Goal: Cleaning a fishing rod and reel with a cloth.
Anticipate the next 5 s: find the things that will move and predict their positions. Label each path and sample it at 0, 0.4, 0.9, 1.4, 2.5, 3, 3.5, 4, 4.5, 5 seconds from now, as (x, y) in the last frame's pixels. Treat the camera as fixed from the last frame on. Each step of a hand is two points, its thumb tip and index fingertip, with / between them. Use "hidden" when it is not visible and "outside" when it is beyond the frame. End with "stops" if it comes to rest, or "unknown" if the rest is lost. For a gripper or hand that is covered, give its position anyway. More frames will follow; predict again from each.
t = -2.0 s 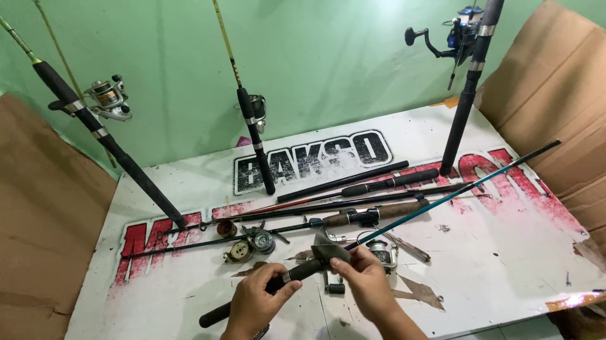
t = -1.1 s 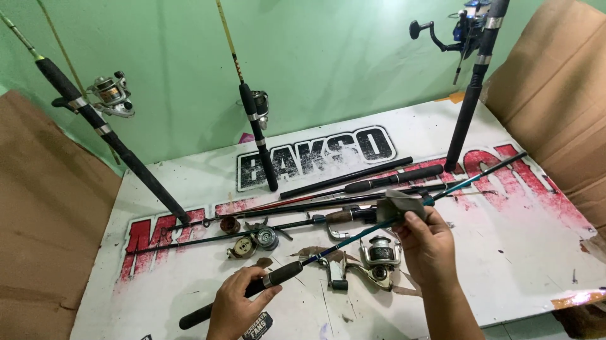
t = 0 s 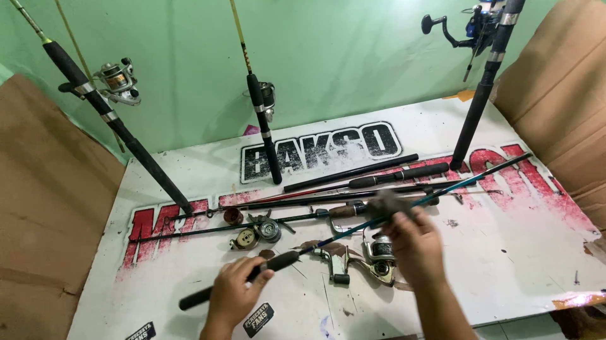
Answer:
teal fishing rod with black handle: (348, 233) (375, 225) (373, 223) (377, 225) (376, 228) (377, 226) (375, 228) (372, 223) (377, 230) (376, 222)
dark gray cloth: (389, 206) (353, 229) (349, 228) (340, 239) (340, 239) (344, 237) (341, 236) (336, 234) (333, 243) (343, 234)
left hand: (271, 268)/(268, 266) (293, 268)/(286, 271) (312, 282)/(302, 267) (312, 273)/(299, 268) (312, 274)/(300, 263) (308, 269)/(299, 260) (310, 275)/(295, 262) (305, 271)/(294, 261) (302, 271)/(298, 266) (304, 269)/(301, 261)
right hand: (398, 222)/(399, 206) (363, 242)/(362, 240) (358, 246)/(359, 240) (350, 254)/(347, 241) (350, 253)/(349, 237) (354, 248)/(352, 231) (351, 250)/(348, 232) (346, 249)/(343, 229) (341, 258)/(339, 238) (352, 248)/(350, 231)

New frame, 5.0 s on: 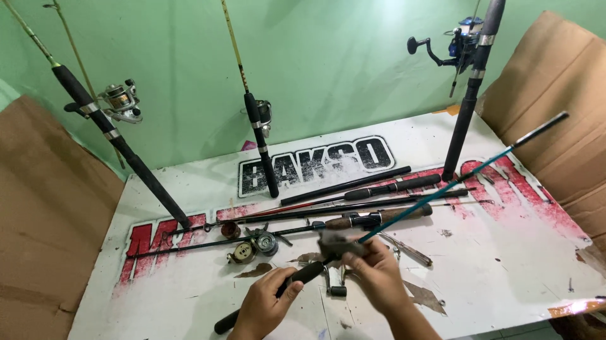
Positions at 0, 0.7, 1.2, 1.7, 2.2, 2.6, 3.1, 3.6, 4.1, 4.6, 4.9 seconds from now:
teal fishing rod with black handle: (371, 233) (373, 231) (370, 235) (372, 233) (354, 244) (360, 241) (364, 243) (368, 242) (353, 248) (336, 257) (343, 261)
dark gray cloth: (339, 246) (352, 234) (338, 246) (349, 238) (371, 225) (360, 232) (334, 254) (327, 260) (381, 224) (393, 220) (392, 230)
left hand: (301, 281)/(298, 274) (303, 281)/(298, 281) (300, 282)/(297, 281) (302, 280)/(299, 281) (296, 282)/(294, 283) (297, 285)/(293, 284) (300, 286)/(295, 282) (301, 288)/(296, 283) (288, 293)/(282, 283) (274, 304)/(264, 288) (281, 305)/(269, 287)
right hand: (349, 259)/(346, 242) (363, 248)/(362, 233) (348, 259)/(348, 246) (362, 251)/(363, 247) (383, 239)/(386, 231) (371, 246)/(375, 241) (341, 268)/(342, 256) (335, 274)/(336, 260) (394, 238)/(399, 230) (405, 231)/(405, 221) (403, 239)/(406, 234)

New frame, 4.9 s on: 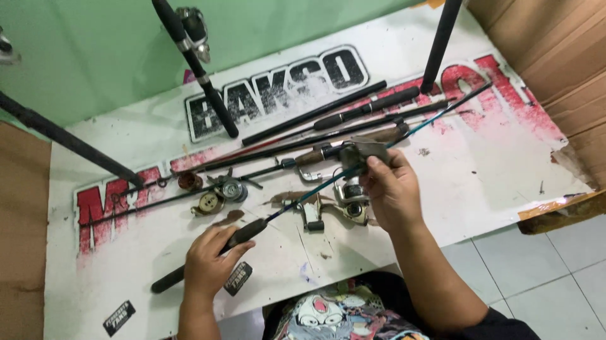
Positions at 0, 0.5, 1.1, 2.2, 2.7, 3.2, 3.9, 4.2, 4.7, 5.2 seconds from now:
teal fishing rod with black handle: (313, 192) (348, 173) (148, 178) (120, 246) (115, 244) (116, 245) (121, 253) (118, 245) (121, 258) (118, 258)
dark gray cloth: (363, 154) (327, 180) (281, 216) (259, 229) (256, 231) (256, 236) (257, 239) (258, 234) (264, 235) (267, 229)
left hand: (253, 245)/(238, 229) (280, 232)/(270, 222) (230, 225)/(245, 201) (205, 249)/(207, 234) (200, 241)/(202, 232) (207, 242)/(210, 231) (230, 235)/(221, 232) (226, 229)/(220, 224) (231, 242)/(221, 221) (227, 237)/(218, 228)
right hand: (375, 163)/(378, 157) (327, 188)/(335, 182) (283, 230)/(275, 213) (273, 243)/(260, 227) (271, 240)/(258, 227) (266, 246)/(255, 227) (273, 251)/(254, 228) (275, 247)/(257, 224) (275, 250)/(257, 223) (281, 239)/(261, 219)

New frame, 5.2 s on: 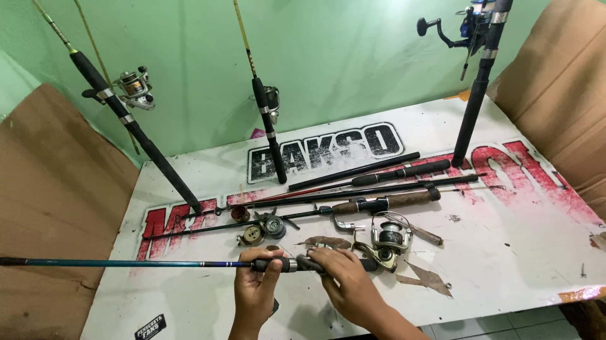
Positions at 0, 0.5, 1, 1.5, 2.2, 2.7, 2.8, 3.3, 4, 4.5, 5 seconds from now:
teal fishing rod with black handle: (192, 263) (191, 261) (191, 260) (196, 263) (195, 265) (190, 268) (190, 273) (192, 266) (247, 183) (383, 215) (389, 234)
dark gray cloth: (312, 264) (314, 260) (306, 259) (307, 265) (330, 266) (342, 262) (339, 263) (308, 266) (319, 273) (370, 238) (363, 252)
left hand: (278, 264)/(271, 256) (269, 262)/(270, 249) (274, 261)/(269, 254) (278, 266)/(270, 256) (272, 265)/(264, 256) (270, 266)/(262, 257) (271, 269)/(263, 259) (277, 270)/(271, 246) (301, 264)/(303, 232) (324, 275)/(322, 254) (319, 283)/(312, 265)
right hand: (322, 277)/(308, 254) (324, 273)/(311, 252) (313, 272)/(302, 254) (316, 275)/(304, 256) (339, 277)/(328, 256) (357, 274)/(343, 253) (355, 275)/(343, 254) (313, 282)/(305, 258) (314, 283)/(301, 261) (370, 248)/(368, 230) (362, 248)/(351, 244)

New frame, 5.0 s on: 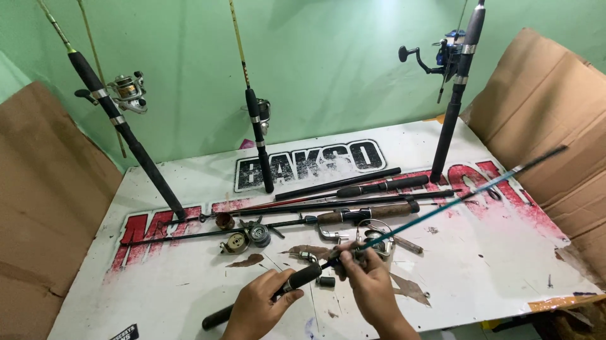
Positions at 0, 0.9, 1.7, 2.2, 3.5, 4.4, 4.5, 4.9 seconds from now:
teal fishing rod with black handle: (371, 243) (367, 257) (360, 256) (357, 248) (361, 247) (358, 251) (355, 250) (354, 246)
left hand: (302, 292)/(296, 274) (296, 300)/(282, 286) (295, 299)/(280, 288) (292, 294)/(277, 287) (291, 282)/(284, 268) (296, 290)/(283, 282) stops
right hand: (346, 256)/(335, 252) (350, 268)/(344, 259) (344, 273)/(340, 253) (366, 261)/(361, 241) (352, 262)/(348, 251) (359, 262)/(358, 251) (358, 259)/(357, 249) (352, 257)/(351, 245)

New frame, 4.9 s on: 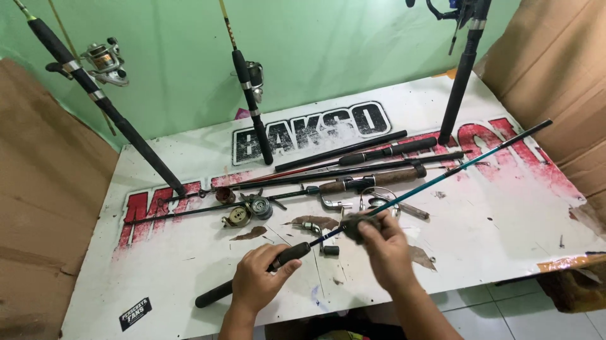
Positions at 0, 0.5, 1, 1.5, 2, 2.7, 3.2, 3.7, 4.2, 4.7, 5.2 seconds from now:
teal fishing rod with black handle: (363, 218) (364, 223) (363, 219) (361, 222) (364, 221) (369, 224) (367, 228) (348, 234) (346, 237) (351, 239) (356, 238)
dark gray cloth: (358, 227) (346, 239) (364, 225) (359, 229) (357, 231) (330, 251) (331, 248) (371, 225) (372, 229) (386, 225) (378, 231)
left hand: (302, 261)/(291, 254) (304, 270)/(290, 255) (304, 264)/(292, 254) (303, 261)/(290, 262) (306, 264)/(295, 250) (312, 263)/(300, 249) (312, 261)/(296, 257) (294, 269)/(278, 263) (292, 272)/(278, 268) (297, 272)/(283, 268) (303, 276)/(289, 263)
right hand: (361, 230)/(360, 217) (351, 239)/(346, 230) (371, 228)/(374, 220) (363, 235)/(363, 225) (361, 235)/(362, 230) (331, 251)/(329, 239) (332, 253)/(331, 241) (384, 226)/(383, 220) (380, 230)/(384, 223) (399, 223)/(402, 217) (386, 231)/(384, 222)

